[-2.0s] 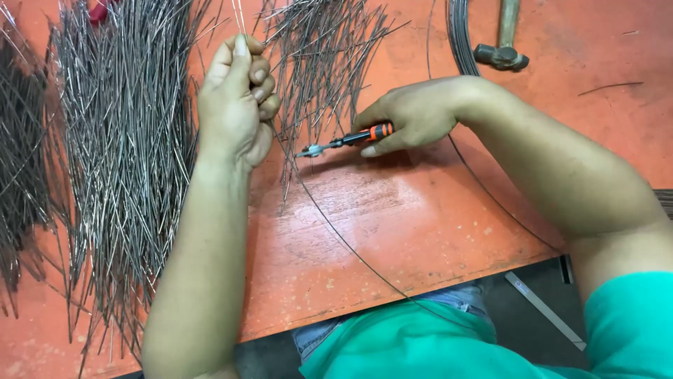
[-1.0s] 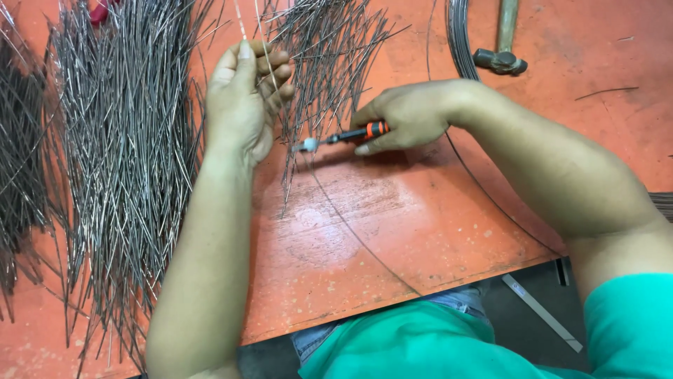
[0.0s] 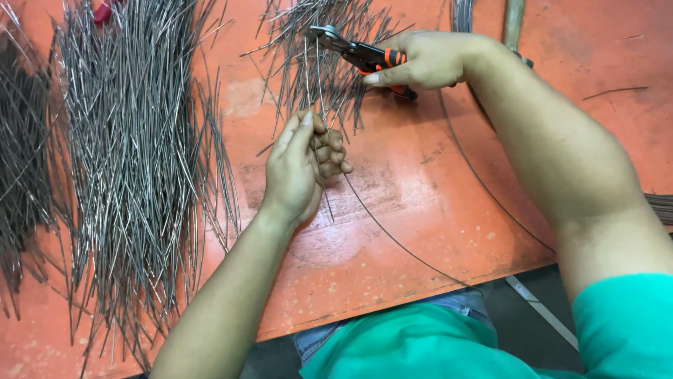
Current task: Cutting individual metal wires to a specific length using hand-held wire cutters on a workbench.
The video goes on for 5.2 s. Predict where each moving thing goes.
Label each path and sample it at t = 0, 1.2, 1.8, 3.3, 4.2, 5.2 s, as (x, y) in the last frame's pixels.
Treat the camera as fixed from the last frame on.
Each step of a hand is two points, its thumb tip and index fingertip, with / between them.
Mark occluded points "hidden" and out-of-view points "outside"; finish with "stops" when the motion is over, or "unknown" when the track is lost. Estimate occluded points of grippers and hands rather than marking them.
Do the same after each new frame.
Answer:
orange and black wire cutters: (370, 57) (367, 65) (379, 109) (361, 120) (379, 50) (373, 52)
long wire strand from coil: (376, 223) (372, 235) (391, 209) (400, 213) (419, 194) (412, 201)
short straight guide wire: (309, 103) (304, 107) (245, 62) (234, 50) (331, 97) (320, 98)
left hand: (309, 117)/(320, 128) (306, 120)/(315, 135) (253, 75)/(258, 88) (236, 59)/(258, 67) (331, 109)/(342, 119) (323, 113)/(340, 125)
right hand: (368, 84)/(378, 85) (364, 100)/(396, 90) (388, 135)/(387, 127) (374, 141)/(377, 132) (377, 79)/(401, 84) (364, 88)/(385, 85)

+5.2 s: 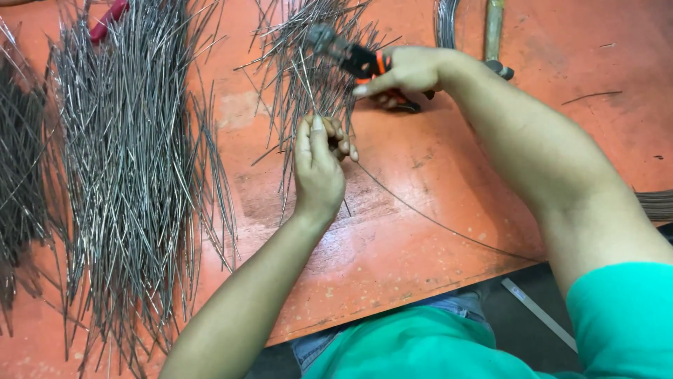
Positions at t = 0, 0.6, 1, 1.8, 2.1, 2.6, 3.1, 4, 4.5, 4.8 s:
orange and black wire cutters: (363, 63) (351, 93) (344, 115) (358, 135) (364, 140) (357, 135) stops
long wire strand from coil: (405, 204) hidden hidden (463, 123) (466, 166) (470, 241) (442, 259) (411, 218) (369, 232) (378, 229)
short straight guide wire: (313, 107) (277, 101) (273, 103) (325, 96) (348, 87) (347, 75) (341, 102) (296, 109) (293, 100) (325, 146)
left hand: (317, 121)/(333, 133) (280, 112)/(300, 112) (277, 113)/(294, 123) (326, 106)/(334, 122) (347, 94)/(357, 109) (348, 82)/(360, 90) (356, 106)/(356, 109) (317, 113)/(321, 114) (310, 101)/(311, 106) (361, 150)/(356, 153)
right hand: (355, 97)/(375, 94) (363, 120)/(377, 109) (353, 141)/(357, 108) (357, 156)/(364, 122) (386, 116)/(400, 87) (370, 161)/(358, 143) (358, 224)/(351, 222) (362, 103)/(356, 67) (334, 179)/(312, 164) (359, 89)/(351, 81)

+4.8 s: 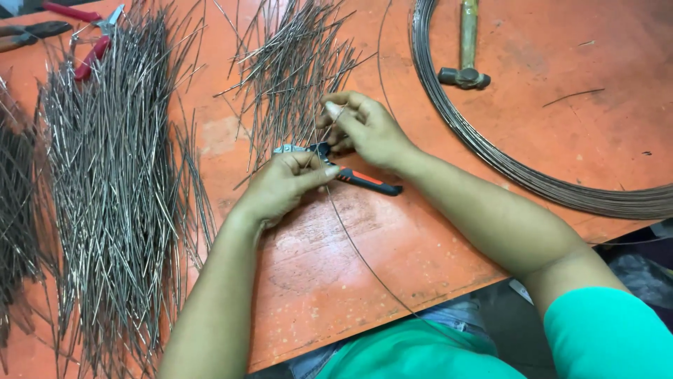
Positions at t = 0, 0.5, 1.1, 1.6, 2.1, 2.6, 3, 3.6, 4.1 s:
long wire strand from coil: (355, 248) (368, 255) (355, 255) (373, 258) (363, 251) (383, 253) (365, 251) (373, 265) (371, 252)
short straight guide wire: (300, 168) (261, 122) (298, 166) (258, 120) (299, 162) (260, 125) (301, 162) (260, 123) (306, 164)
left hand: (335, 170)/(332, 173) (280, 122)/(285, 119) (334, 176)/(332, 175) (279, 121)/(284, 116) (334, 170)/(329, 175) (284, 124)/(288, 122) (327, 171)/(326, 167) (285, 123)/(287, 118) (341, 180)/(339, 176)
right hand: (330, 110)/(323, 102) (313, 187)/(292, 159) (328, 112)/(321, 92) (317, 181)/(295, 146) (327, 118)/(316, 107) (319, 176)/(298, 153) (330, 131)/(320, 129) (334, 233)/(330, 210) (332, 111)/(321, 98)

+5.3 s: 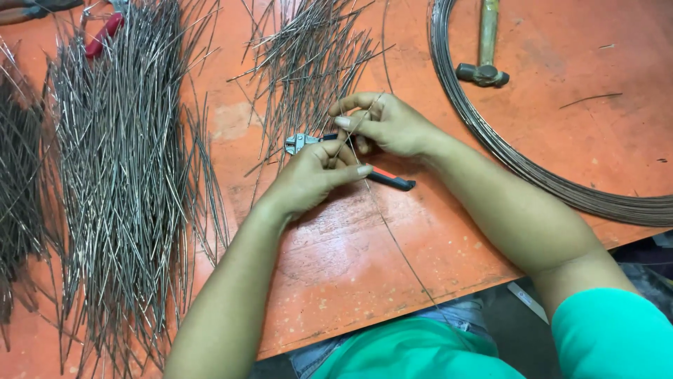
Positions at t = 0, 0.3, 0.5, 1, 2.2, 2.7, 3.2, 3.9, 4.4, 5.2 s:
orange and black wire cutters: (347, 151) (347, 151) (347, 151) (347, 151) (347, 151) (347, 151) (347, 151) (347, 151) (347, 151) (328, 131)
long wire strand from coil: (397, 244) (379, 244) (371, 272) (389, 247) (401, 250) (375, 257) (362, 255) (365, 254) (347, 255) (343, 254)
short straight guide wire: (347, 142) (270, 110) (281, 114) (331, 149) (359, 147) (272, 108) (300, 103) (250, 99) (247, 94) (249, 91)
left hand: (365, 172)/(361, 168) (289, 105)/(294, 100) (298, 117)/(299, 104) (358, 165)/(353, 166) (374, 183)/(368, 174) (278, 111)/(293, 100) (300, 109)/(315, 100) (253, 104)/(258, 94) (250, 101)/(255, 88) (251, 100)/(258, 88)
right hand: (341, 125)/(331, 113) (347, 184)/(342, 176) (346, 261)/(352, 250) (344, 104)/(332, 101) (352, 106)/(345, 87) (345, 216)/(333, 210) (319, 183)/(315, 187) (340, 233)/(353, 235) (336, 237)/(354, 238) (351, 140)/(363, 127)

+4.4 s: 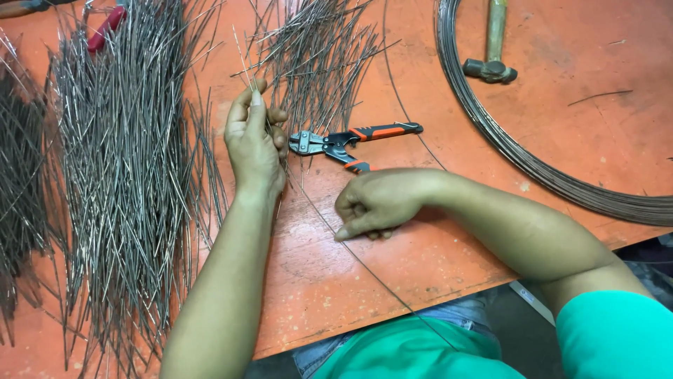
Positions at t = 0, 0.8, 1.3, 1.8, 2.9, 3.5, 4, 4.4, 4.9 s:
orange and black wire cutters: (347, 147) (339, 124) (347, 148) (347, 150) (349, 145) (347, 146) (350, 152) (353, 152) (357, 114)
long wire strand from coil: (352, 253) (348, 252) (347, 252) (352, 252) (353, 242) (353, 245) (347, 248) (351, 250) (364, 243)
short straight guide wire: (252, 88) (254, 86) (249, 80) (237, 36) (272, 55) (274, 57) (278, 57) (264, 15) (270, 88)
left hand: (255, 95)/(261, 83) (257, 94)/(264, 82) (253, 91)/(261, 74) (239, 46)/(250, 29) (264, 13)/(272, 3) (264, 11)/(274, 3) (270, 15)/(282, 4) (265, 17)/(277, 6) (273, 101)/(282, 90)
right hand: (341, 235)/(360, 236) (358, 136)/(370, 123) (369, 155)/(406, 152) (368, 157)/(393, 154) (379, 164)/(369, 156) (372, 173)/(382, 164) (372, 181)/(377, 169) (372, 181)/(359, 164) (370, 149)/(369, 131)

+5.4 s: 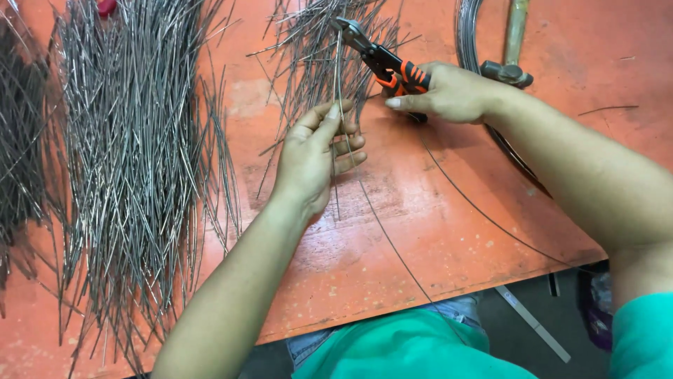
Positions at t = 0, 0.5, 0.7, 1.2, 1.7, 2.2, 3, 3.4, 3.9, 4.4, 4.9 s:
orange and black wire cutters: (387, 65) (380, 73) (382, 71) (385, 108) (377, 142) (373, 143) (367, 148) (365, 147) (367, 148) (379, 92) (384, 67)
long wire strand from coil: (381, 226) (365, 240) (360, 240) (357, 240) (364, 241) (368, 238) (357, 240) (354, 241) (360, 242) (383, 234) (390, 227)
short straight guide wire: (335, 105) (323, 101) (322, 99) (274, 54) (270, 29) (277, 26) (278, 15) (284, 8) (263, 10) (294, 86) (340, 109)
left hand: (337, 110)/(348, 103) (327, 108)/(339, 107) (325, 107)/(336, 106) (281, 70)/(289, 56) (276, 40)/(289, 29) (283, 32)/(295, 24) (283, 24)/(296, 16) (288, 17)/(301, 9) (269, 18)/(279, 11) (298, 98)/(307, 89) (343, 120)/(354, 114)
right hand: (390, 105)/(408, 108) (374, 105)/(397, 108) (377, 106)/(399, 110) (403, 135)/(406, 131) (399, 159)/(407, 157) (396, 162)/(400, 160) (387, 169)/(401, 162) (385, 177)/(385, 160) (383, 176)/(382, 157) (387, 127)/(386, 116) (391, 110)/(396, 103)

